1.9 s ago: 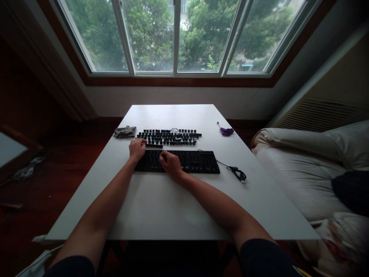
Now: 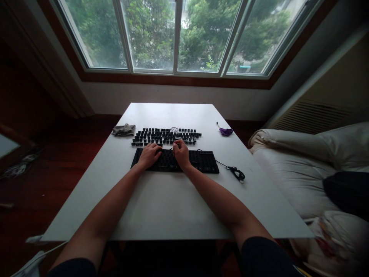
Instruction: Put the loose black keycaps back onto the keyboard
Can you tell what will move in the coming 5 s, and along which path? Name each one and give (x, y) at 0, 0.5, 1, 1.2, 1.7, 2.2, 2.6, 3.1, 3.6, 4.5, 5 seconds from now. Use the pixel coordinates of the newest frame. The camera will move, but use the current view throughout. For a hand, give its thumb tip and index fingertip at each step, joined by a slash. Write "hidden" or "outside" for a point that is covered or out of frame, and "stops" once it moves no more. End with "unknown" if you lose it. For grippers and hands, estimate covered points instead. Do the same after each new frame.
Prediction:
thin wire keycap puller: (175, 147) (174, 147) (170, 153) (174, 156) (178, 160) (177, 160) (177, 160) (176, 160) (176, 160) (176, 161) (177, 156)
left hand: (161, 153)/(163, 150) (154, 149)/(157, 149) (143, 155)/(146, 151) (144, 162)/(149, 154) (145, 162)/(152, 156) (147, 164)/(148, 165) (142, 164)/(143, 165) (143, 165)/(145, 165) stops
right hand: (175, 144)/(174, 144) (172, 145)/(171, 148) (167, 153)/(167, 155) (170, 154)/(170, 156) (176, 158)/(175, 160) (174, 159)/(174, 161) (174, 159)/(174, 161) (173, 160)/(173, 161) (174, 160)/(173, 161) (174, 160)/(173, 161) (175, 157)/(176, 152)

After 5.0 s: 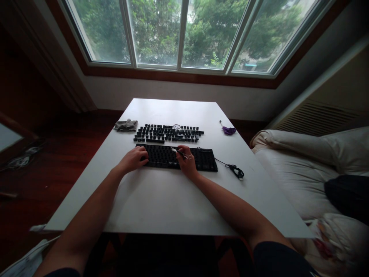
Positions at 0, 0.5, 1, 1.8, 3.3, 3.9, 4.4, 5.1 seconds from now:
thin wire keycap puller: (179, 152) (179, 155) (183, 150) (179, 152) (171, 157) (169, 159) (171, 158) (177, 149)
left hand: (148, 160)/(147, 160) (166, 166)/(169, 163) (172, 166)/(170, 163) (169, 166)/(170, 160) (169, 167)/(170, 160) (170, 167)/(170, 163) (170, 166)/(171, 161) (168, 162)/(170, 162)
right hand: (178, 154)/(178, 148) (177, 157)/(177, 155) (184, 148)/(181, 148) (179, 152)/(179, 149) (171, 159)/(170, 160) (167, 165)/(165, 166) (171, 160)/(168, 159) (176, 152)/(176, 151)

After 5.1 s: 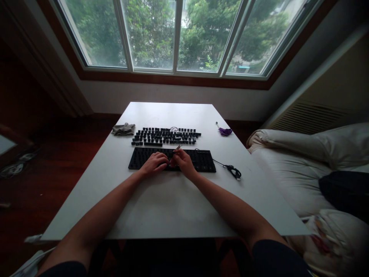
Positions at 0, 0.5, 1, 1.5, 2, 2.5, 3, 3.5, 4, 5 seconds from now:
thin wire keycap puller: (175, 152) (174, 156) (172, 155) (175, 152) (171, 157) (172, 161) (175, 161) (177, 158) (177, 155) (170, 158)
right hand: (174, 155)/(174, 154) (173, 156)/(172, 156) (172, 158)/(170, 156) (173, 155)/(173, 155) (170, 160)/(168, 158) (172, 166)/(170, 166) (172, 162)/(172, 162) (172, 158)/(173, 161) (175, 154)/(176, 155) (167, 162)/(168, 162)

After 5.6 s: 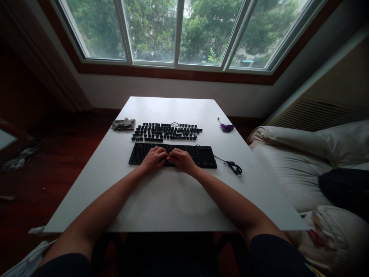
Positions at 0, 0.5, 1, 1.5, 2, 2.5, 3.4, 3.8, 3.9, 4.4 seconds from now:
thin wire keycap puller: (171, 155) (172, 154) (174, 152) (175, 151) (178, 150) (177, 152) (176, 153) (177, 151) (177, 151) (178, 149)
right hand: (167, 158)/(170, 160) (170, 156)/(171, 157) (173, 154)/(173, 155) (175, 151)/(176, 154) (175, 151)/(175, 152) (174, 153)/(174, 153) (173, 155)/(173, 155) (175, 152)/(175, 153) (175, 151)/(175, 152) (177, 148)/(177, 150)

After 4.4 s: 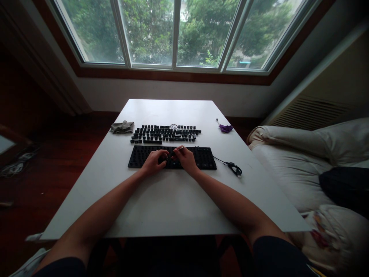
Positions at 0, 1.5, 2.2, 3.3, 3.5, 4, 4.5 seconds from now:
black keycap: (167, 155) (160, 146) (166, 140) hidden hidden hidden hidden
left hand: (164, 162)/(169, 154) (161, 149)/(162, 146) (167, 142)/(167, 141) (168, 141)/(168, 141) (173, 143)/(175, 143) (176, 147)/(176, 146) (176, 147)/(173, 146)

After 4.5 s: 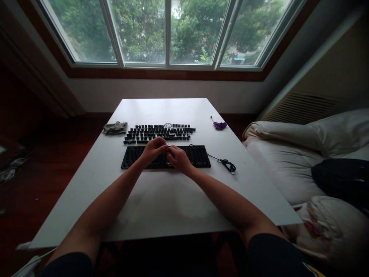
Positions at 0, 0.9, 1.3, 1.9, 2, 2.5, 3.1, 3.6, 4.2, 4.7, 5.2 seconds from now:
thin wire keycap puller: (168, 151) (169, 149) (167, 151) (168, 157) (169, 157) (168, 158) (170, 157) (167, 155) (171, 154) (176, 150) (177, 149)
right hand: (167, 153)/(166, 155) (168, 151)/(165, 142) (165, 154)/(165, 152) (166, 161)/(166, 161) (168, 161)/(168, 160) (167, 160)/(167, 160) (168, 159)/(168, 160) (165, 158)/(166, 158) (169, 155)/(170, 157) (177, 145)/(176, 149) (177, 144)/(177, 146)

